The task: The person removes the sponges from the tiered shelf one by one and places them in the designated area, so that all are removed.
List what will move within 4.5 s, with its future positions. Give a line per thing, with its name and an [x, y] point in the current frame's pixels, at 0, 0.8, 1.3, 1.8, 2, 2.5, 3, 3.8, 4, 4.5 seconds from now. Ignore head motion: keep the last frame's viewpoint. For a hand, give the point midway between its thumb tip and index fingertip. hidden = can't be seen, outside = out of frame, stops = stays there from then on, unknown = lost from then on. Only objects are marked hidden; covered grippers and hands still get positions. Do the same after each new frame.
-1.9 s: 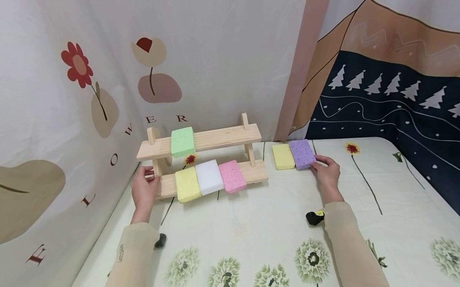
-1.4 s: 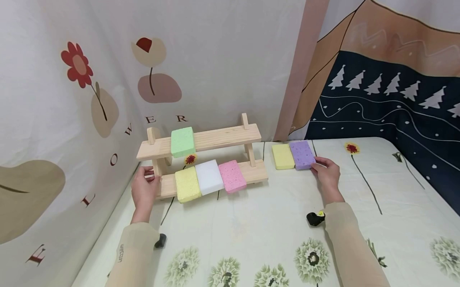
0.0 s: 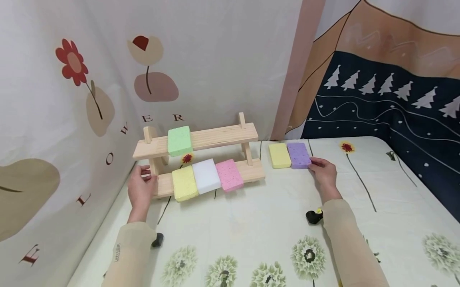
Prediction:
right hand: [305, 162] [310, 159] [302, 145] [273, 138] [262, 136] [239, 137] [218, 140] [198, 147] [196, 147] [187, 145]

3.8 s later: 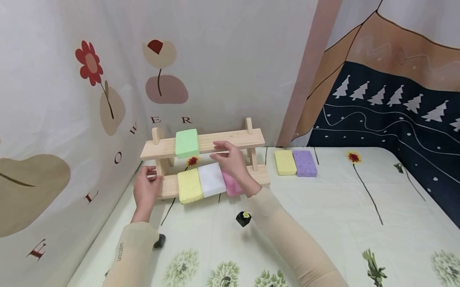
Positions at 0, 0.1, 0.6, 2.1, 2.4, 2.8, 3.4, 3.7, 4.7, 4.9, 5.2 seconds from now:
green sponge: [187, 143] [187, 143] [187, 143] [187, 144] [188, 144] [193, 143] [205, 141] [212, 140] [236, 142] [241, 142] [249, 141]
right hand: [205, 150] [203, 150] [194, 147] [191, 145] [193, 145] [199, 145] [211, 145] [218, 145] [243, 147] [248, 148] [257, 148]

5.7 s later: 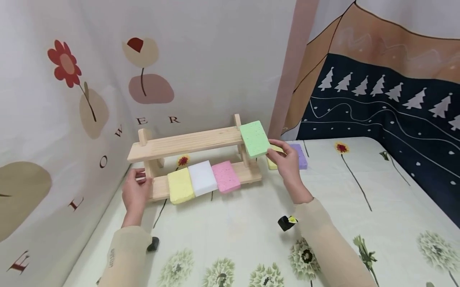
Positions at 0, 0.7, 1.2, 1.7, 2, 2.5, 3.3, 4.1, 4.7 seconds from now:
green sponge: [255, 138] [288, 139] [308, 140] [318, 142] [321, 144] [320, 147] [316, 152] [313, 154] [312, 154]
right hand: [263, 145] [296, 146] [316, 149] [326, 151] [329, 153] [327, 156] [321, 160] stops

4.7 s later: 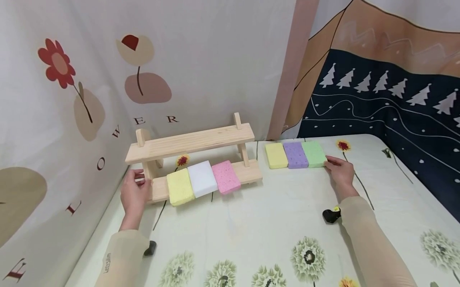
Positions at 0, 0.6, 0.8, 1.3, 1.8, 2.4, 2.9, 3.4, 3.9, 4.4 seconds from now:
right hand: [321, 160] [321, 160] [322, 160] [325, 155] [312, 150] [296, 152] [281, 157] [264, 165] [251, 173] [242, 178]

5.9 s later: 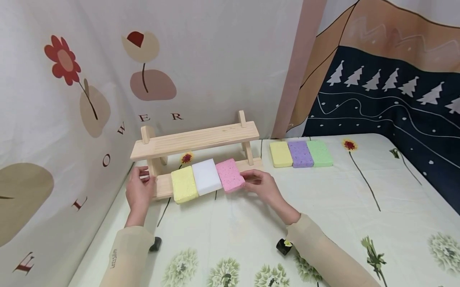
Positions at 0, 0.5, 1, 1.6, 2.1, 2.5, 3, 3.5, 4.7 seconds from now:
pink sponge: [231, 175] [234, 175] [241, 175] [255, 173] [269, 171] [280, 170] [289, 173] [291, 180] [288, 181]
right hand: [236, 180] [241, 179] [248, 179] [263, 177] [278, 176] [289, 175] [297, 178] [299, 183] [294, 188]

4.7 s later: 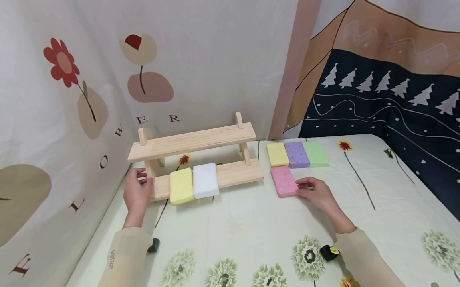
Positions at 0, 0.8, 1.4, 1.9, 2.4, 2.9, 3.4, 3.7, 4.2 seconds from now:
white sponge: [206, 180] [206, 180] [206, 180] [206, 180] [206, 180] [206, 180] [204, 182] [204, 180] [243, 171]
right hand: [291, 188] [290, 189] [289, 183] [274, 180] [242, 183] [216, 180] [209, 178] [207, 180] [250, 171]

